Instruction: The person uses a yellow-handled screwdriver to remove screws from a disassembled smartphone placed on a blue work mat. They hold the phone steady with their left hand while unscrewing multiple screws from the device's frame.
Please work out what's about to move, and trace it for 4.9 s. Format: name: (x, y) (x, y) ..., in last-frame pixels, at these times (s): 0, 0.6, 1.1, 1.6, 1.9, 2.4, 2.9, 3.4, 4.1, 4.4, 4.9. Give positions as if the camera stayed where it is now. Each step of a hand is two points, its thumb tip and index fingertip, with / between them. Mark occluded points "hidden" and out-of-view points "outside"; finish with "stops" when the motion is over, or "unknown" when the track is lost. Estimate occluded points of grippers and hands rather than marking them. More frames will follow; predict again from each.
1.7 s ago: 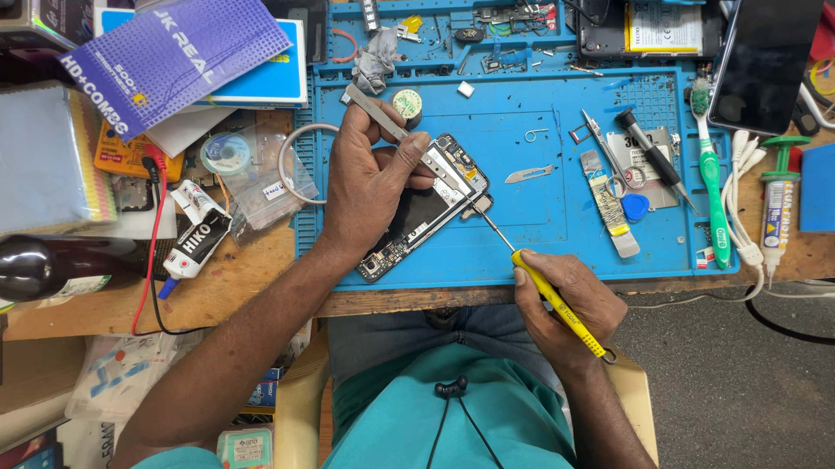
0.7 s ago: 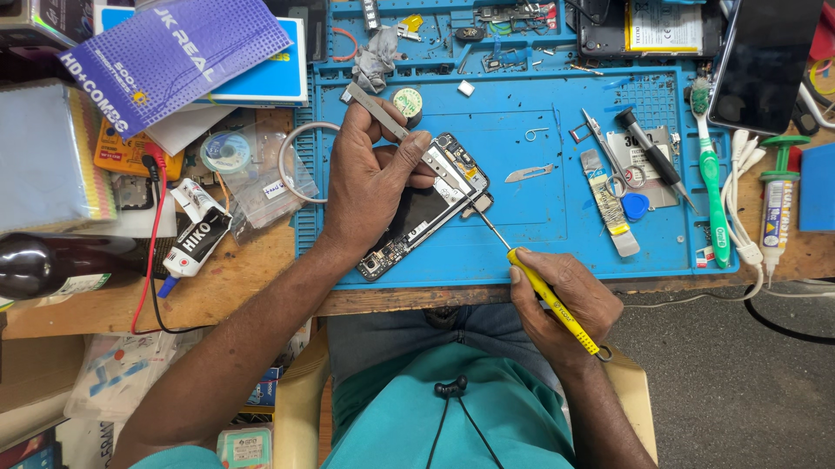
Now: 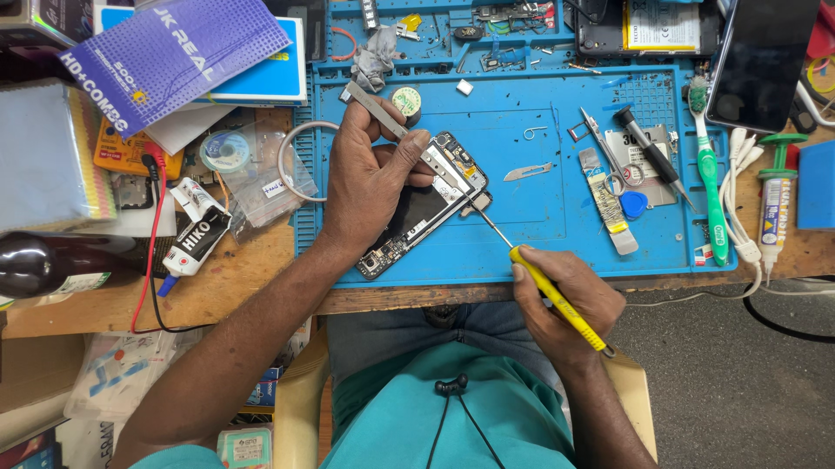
yellow-handled soldering iron (screwdriver-like tool): (543, 284) (563, 285) (538, 281) (547, 307) (583, 297) (577, 266) (569, 269) (557, 266) (570, 258) (655, 239) (602, 262)
flat metal tweezers: (403, 134) (399, 133) hidden hidden hidden (330, 166) (330, 166) (330, 166) (330, 166) (330, 166) (395, 143)
right hand: (520, 265)/(528, 248) (539, 263)/(545, 247) (520, 273)/(530, 254) (528, 288)/(536, 267) (563, 281)/(556, 257) (557, 261)/(559, 234) (548, 258)/(549, 234) (543, 269)/(549, 233) (552, 251)/(552, 233) (636, 229)/(651, 200) (579, 246)/(595, 223)

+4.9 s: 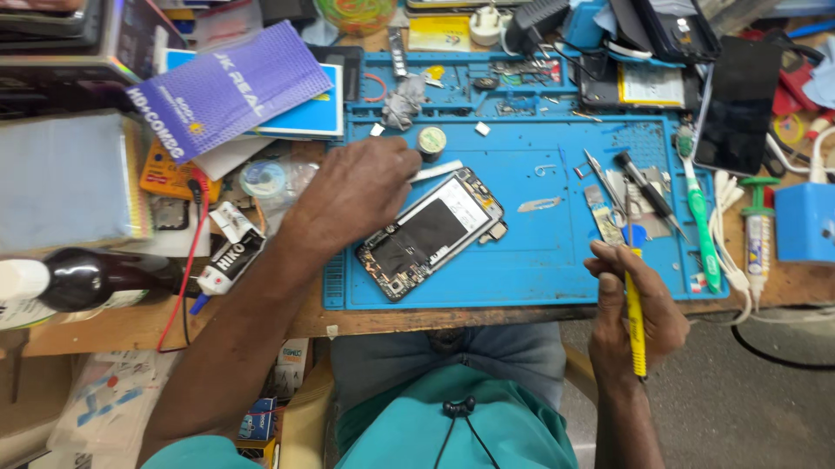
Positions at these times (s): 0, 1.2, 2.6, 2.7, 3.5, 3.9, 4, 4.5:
yellow-handled soldering iron (screwdriver-like tool): (633, 287) (601, 270) (600, 271) (600, 270) stops
flat metal tweezers: (425, 175) (434, 145) (444, 154) stops
left hand: (408, 177)/(407, 170) (465, 167)/(450, 143) (475, 176)/(461, 157) (474, 175)/(460, 157) (471, 174)/(458, 154) stops
right hand: (610, 272)/(624, 251) (562, 255)/(596, 226) (562, 256)/(593, 228) (563, 256)/(593, 228) (558, 256)/(587, 228) stops

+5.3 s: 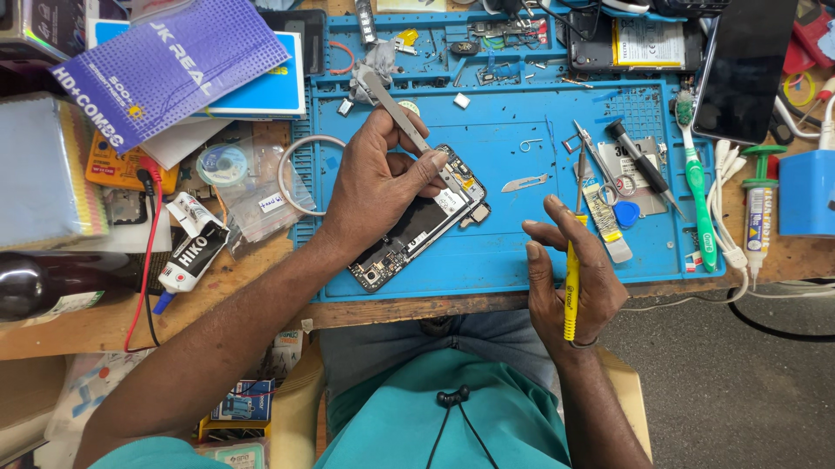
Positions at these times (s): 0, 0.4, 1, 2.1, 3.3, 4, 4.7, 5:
yellow-handled soldering iron (screwdriver-like tool): (573, 259) (573, 260) (573, 261) (573, 260) (569, 260) (570, 266) (558, 288) (553, 290)
right hand: (533, 242)/(563, 214) (533, 242)/(561, 214) (532, 242)/(563, 214) (530, 243)/(562, 213) (530, 243)/(558, 213) (543, 257)/(561, 224) (541, 270)/(551, 255) (534, 274)/(542, 259)

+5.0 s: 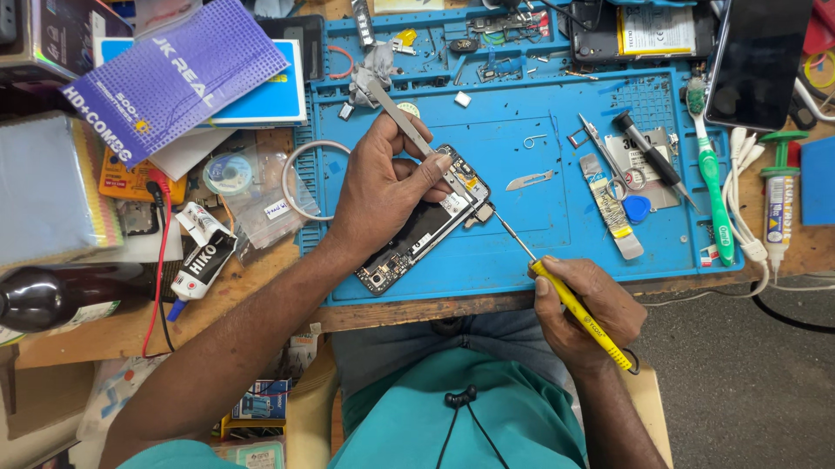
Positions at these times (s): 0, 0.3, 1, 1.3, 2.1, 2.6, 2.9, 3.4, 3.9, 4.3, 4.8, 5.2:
yellow-handled soldering iron (screwdriver-like tool): (562, 290) (559, 291) (550, 291) (547, 290) (542, 287) (555, 286) (549, 285) (552, 282) (558, 284) (555, 284) (551, 284) (547, 283)
right hand: (542, 274)/(550, 259) (539, 273)/(545, 259) (526, 274)/(533, 259) (523, 272)/(531, 257) (518, 270)/(526, 256) (531, 270)/(538, 253) (526, 269)/(534, 252) (528, 268)/(536, 251) (534, 266)/(540, 249) (532, 268)/(540, 251) (528, 268)/(536, 251) (524, 266)/(532, 251)

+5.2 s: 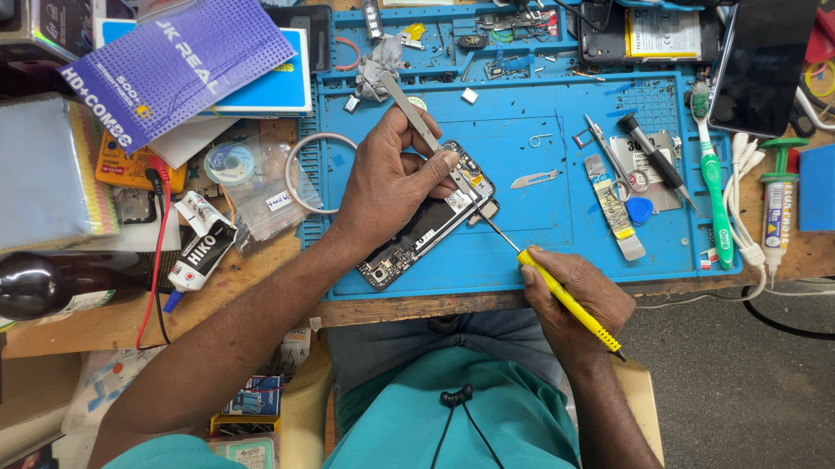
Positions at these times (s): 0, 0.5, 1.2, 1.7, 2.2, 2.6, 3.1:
yellow-handled soldering iron (screwdriver-like tool): (551, 283) (565, 286) stops

